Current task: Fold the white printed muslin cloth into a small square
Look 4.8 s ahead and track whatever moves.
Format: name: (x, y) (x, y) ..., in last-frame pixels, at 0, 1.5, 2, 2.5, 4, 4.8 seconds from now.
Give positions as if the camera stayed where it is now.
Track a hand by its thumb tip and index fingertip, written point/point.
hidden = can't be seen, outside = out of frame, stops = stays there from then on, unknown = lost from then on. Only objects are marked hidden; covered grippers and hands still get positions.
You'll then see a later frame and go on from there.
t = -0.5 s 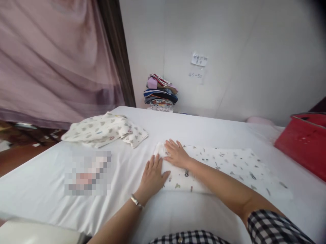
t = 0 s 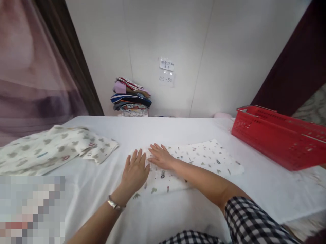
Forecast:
folded white printed cloth: (186, 166) (180, 168) (180, 167) (181, 172) (185, 165) (184, 162)
right hand: (149, 159)/(149, 150) (237, 162)/(236, 160) (235, 162)/(236, 159) (219, 144)/(222, 143) (188, 146)/(185, 146) (181, 149)/(182, 150)

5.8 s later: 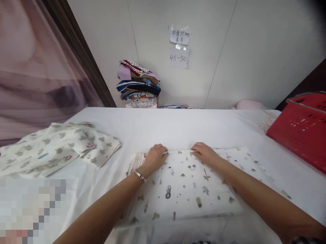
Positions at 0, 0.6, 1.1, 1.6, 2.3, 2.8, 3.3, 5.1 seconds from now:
folded white printed cloth: (198, 184) (198, 184) (198, 184) (195, 178) stops
left hand: (166, 154)/(168, 152) (168, 153)/(167, 155) (168, 151)/(166, 153) (174, 162)/(173, 150) (174, 161)/(173, 149) (174, 161)/(173, 149) (174, 160)/(173, 149) (129, 186)/(124, 175)
right hand: (194, 152)/(191, 152) (195, 151)/(194, 153) (190, 155)/(188, 149) (188, 164)/(184, 152) (219, 158)/(217, 147) (232, 157)/(233, 147) (246, 165)/(247, 156) unknown

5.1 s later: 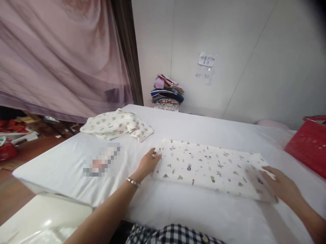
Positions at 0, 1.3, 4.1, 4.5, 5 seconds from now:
left hand: (160, 155)/(156, 149) (163, 151)/(164, 151) unknown

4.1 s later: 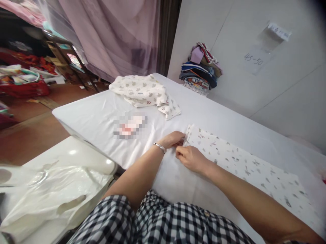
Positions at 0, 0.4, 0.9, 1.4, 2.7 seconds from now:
right hand: (179, 156)/(178, 159) (178, 158)/(176, 160) (187, 151)/(187, 141) (190, 137)/(192, 129) (204, 142)/(207, 134)

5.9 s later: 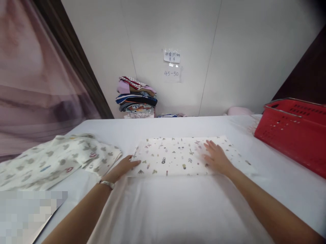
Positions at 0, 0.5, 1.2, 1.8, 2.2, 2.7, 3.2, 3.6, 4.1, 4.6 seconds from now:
folded white printed cloth: (184, 156) (184, 158) (178, 165) (175, 169) (176, 167) (177, 164) stops
left hand: (141, 160)/(135, 156) (130, 163)/(131, 161) (134, 176)/(128, 172) (133, 176)/(136, 172) (122, 178)/(126, 176) (118, 183)/(121, 180) (119, 183)/(121, 181) (117, 184)/(117, 184) (118, 182)/(121, 180) (121, 182)/(123, 176)
right hand: (205, 155)/(205, 146) (201, 164)/(200, 154) (156, 174)/(153, 163) (146, 178)/(142, 166) (152, 177)/(148, 167) (153, 177)/(150, 169) (153, 177)/(150, 168) (154, 177)/(151, 169) stops

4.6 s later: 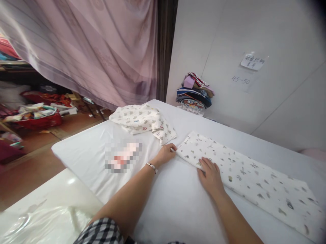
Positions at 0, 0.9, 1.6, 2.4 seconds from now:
folded white printed cloth: (239, 174) (240, 172) (238, 171) (233, 171)
left hand: (175, 155)/(176, 152) (181, 151)/(178, 148) stops
right hand: (201, 168)/(199, 160) (200, 168)/(199, 160) (191, 146)/(195, 140) (192, 140)/(196, 135)

